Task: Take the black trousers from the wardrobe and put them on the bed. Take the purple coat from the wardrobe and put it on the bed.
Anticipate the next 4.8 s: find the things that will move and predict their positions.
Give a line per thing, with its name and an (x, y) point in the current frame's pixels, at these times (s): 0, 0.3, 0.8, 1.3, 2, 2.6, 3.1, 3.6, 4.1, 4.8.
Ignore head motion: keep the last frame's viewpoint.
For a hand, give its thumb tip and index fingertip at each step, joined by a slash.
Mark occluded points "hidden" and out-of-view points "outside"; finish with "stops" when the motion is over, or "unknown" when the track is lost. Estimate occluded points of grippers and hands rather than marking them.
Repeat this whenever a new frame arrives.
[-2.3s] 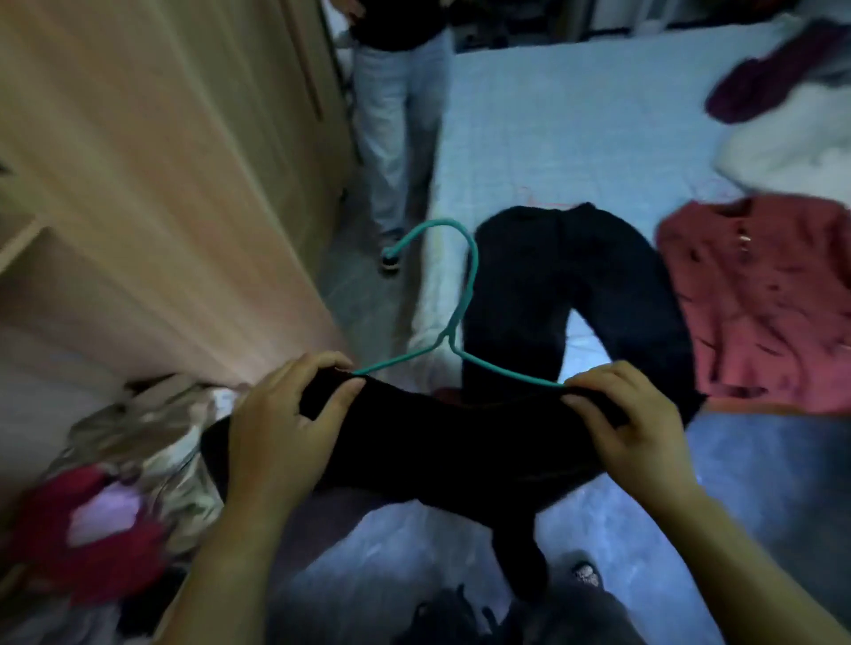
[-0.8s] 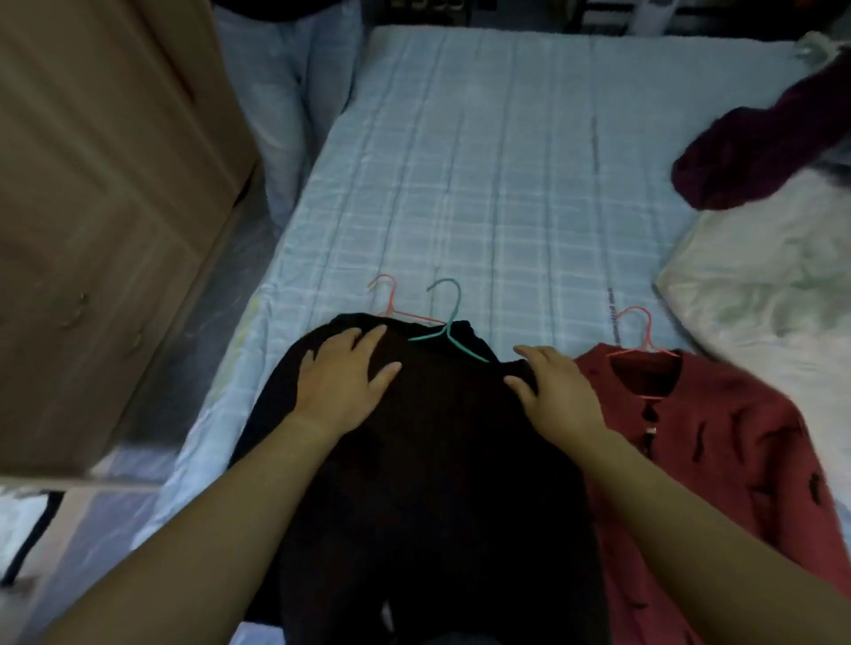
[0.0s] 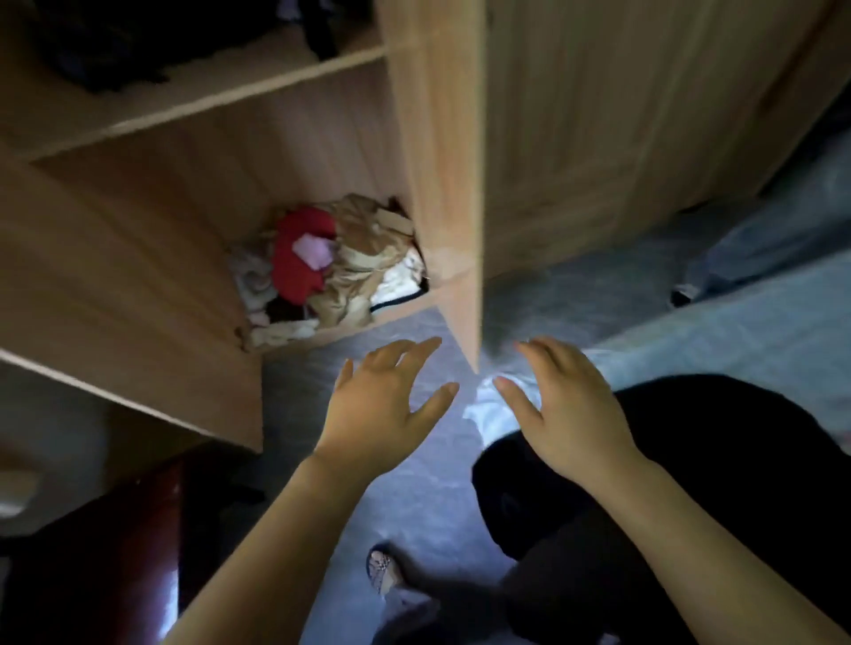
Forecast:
left hand: (454, 384)/(440, 336) (137, 215)/(143, 181) outside outside outside outside outside outside outside outside
right hand: (501, 376)/(522, 356) (199, 206)/(244, 190) outside outside unknown

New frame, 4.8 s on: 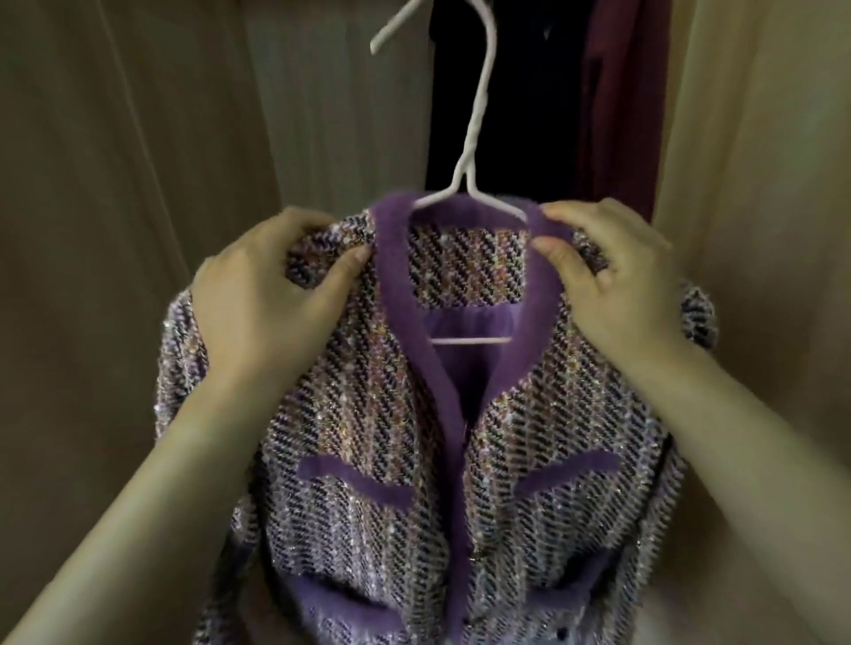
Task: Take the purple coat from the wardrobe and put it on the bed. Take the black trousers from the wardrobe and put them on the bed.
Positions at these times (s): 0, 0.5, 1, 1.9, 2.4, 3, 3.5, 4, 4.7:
purple tweed coat on hanger: (452, 452) outside hidden hidden hidden hidden hidden hidden hidden
black drawstring trousers on purple hanger: (512, 100) (512, 100) (512, 100) (512, 100) (512, 100) (512, 100) (512, 100) (512, 100) (498, 1)
left hand: (368, 237)/(341, 219) outside unknown
right hand: (541, 228)/(545, 203) outside unknown

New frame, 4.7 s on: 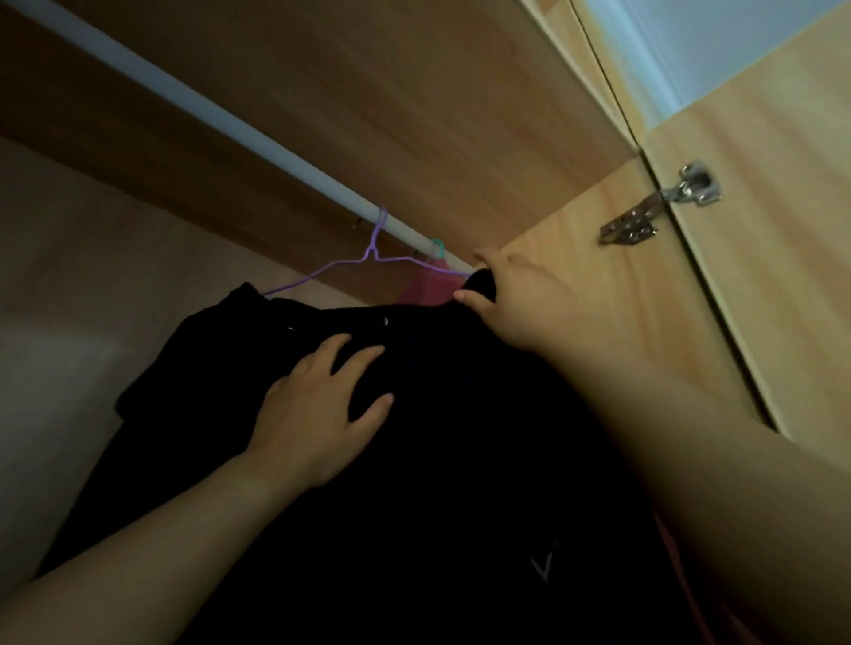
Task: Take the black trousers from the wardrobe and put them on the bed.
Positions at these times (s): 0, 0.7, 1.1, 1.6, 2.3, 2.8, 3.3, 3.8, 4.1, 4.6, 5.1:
black drawstring trousers on purple hanger: (412, 505) (386, 456) (328, 619) hidden hidden hidden hidden hidden hidden hidden hidden
left hand: (396, 392)/(383, 342) (373, 361)/(371, 303) (307, 339)/(317, 275) unknown
right hand: (458, 290)/(478, 256) (463, 229)/(461, 223) (490, 314)/(489, 305) outside unknown

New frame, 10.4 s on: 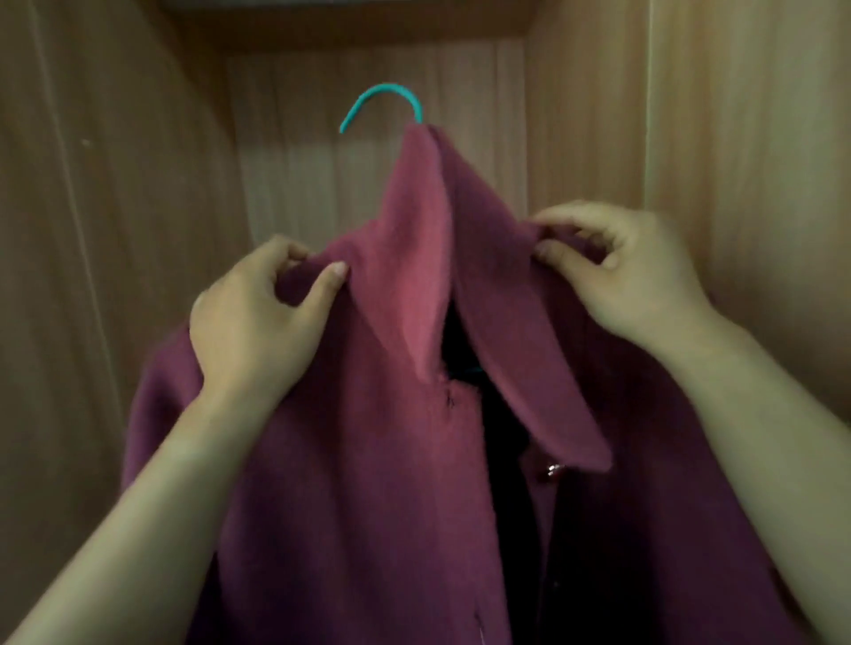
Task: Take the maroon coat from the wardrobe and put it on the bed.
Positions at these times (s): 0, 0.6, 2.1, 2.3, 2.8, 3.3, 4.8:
maroon coat on teal hanger: (445, 479) outside hidden hidden hidden hidden hidden

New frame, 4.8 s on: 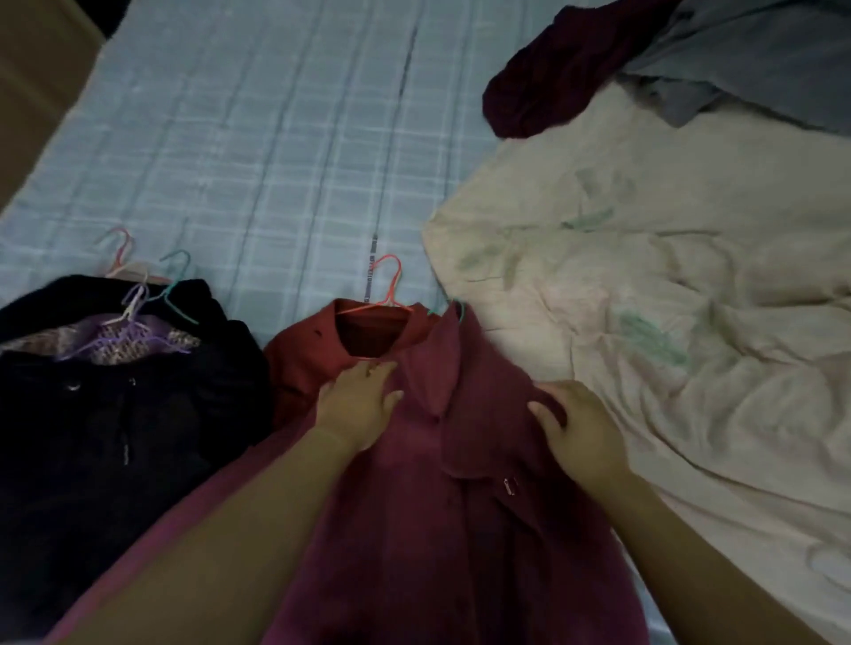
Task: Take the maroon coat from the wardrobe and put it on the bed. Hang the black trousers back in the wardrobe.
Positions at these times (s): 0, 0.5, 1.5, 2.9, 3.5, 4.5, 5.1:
purple tweed coat on hanger: (100, 343) (100, 343) (100, 343) (100, 343) (100, 343) (100, 343) (120, 475)
black drawstring trousers on purple hanger: (113, 465) (113, 465) (98, 476) outside outside (12, 424) outside
maroon coat on teal hanger: (439, 519) (453, 488) stops
left hand: (399, 390)/(391, 363) (171, 492)/(184, 449) (41, 369)/(58, 363) outside outside (80, 341)/(93, 317) outside/(10, 340)
right hand: (536, 405)/(537, 388) (272, 467)/(289, 422) (188, 388)/(219, 361) outside outside (170, 358)/(184, 337) (129, 372)/(136, 373)

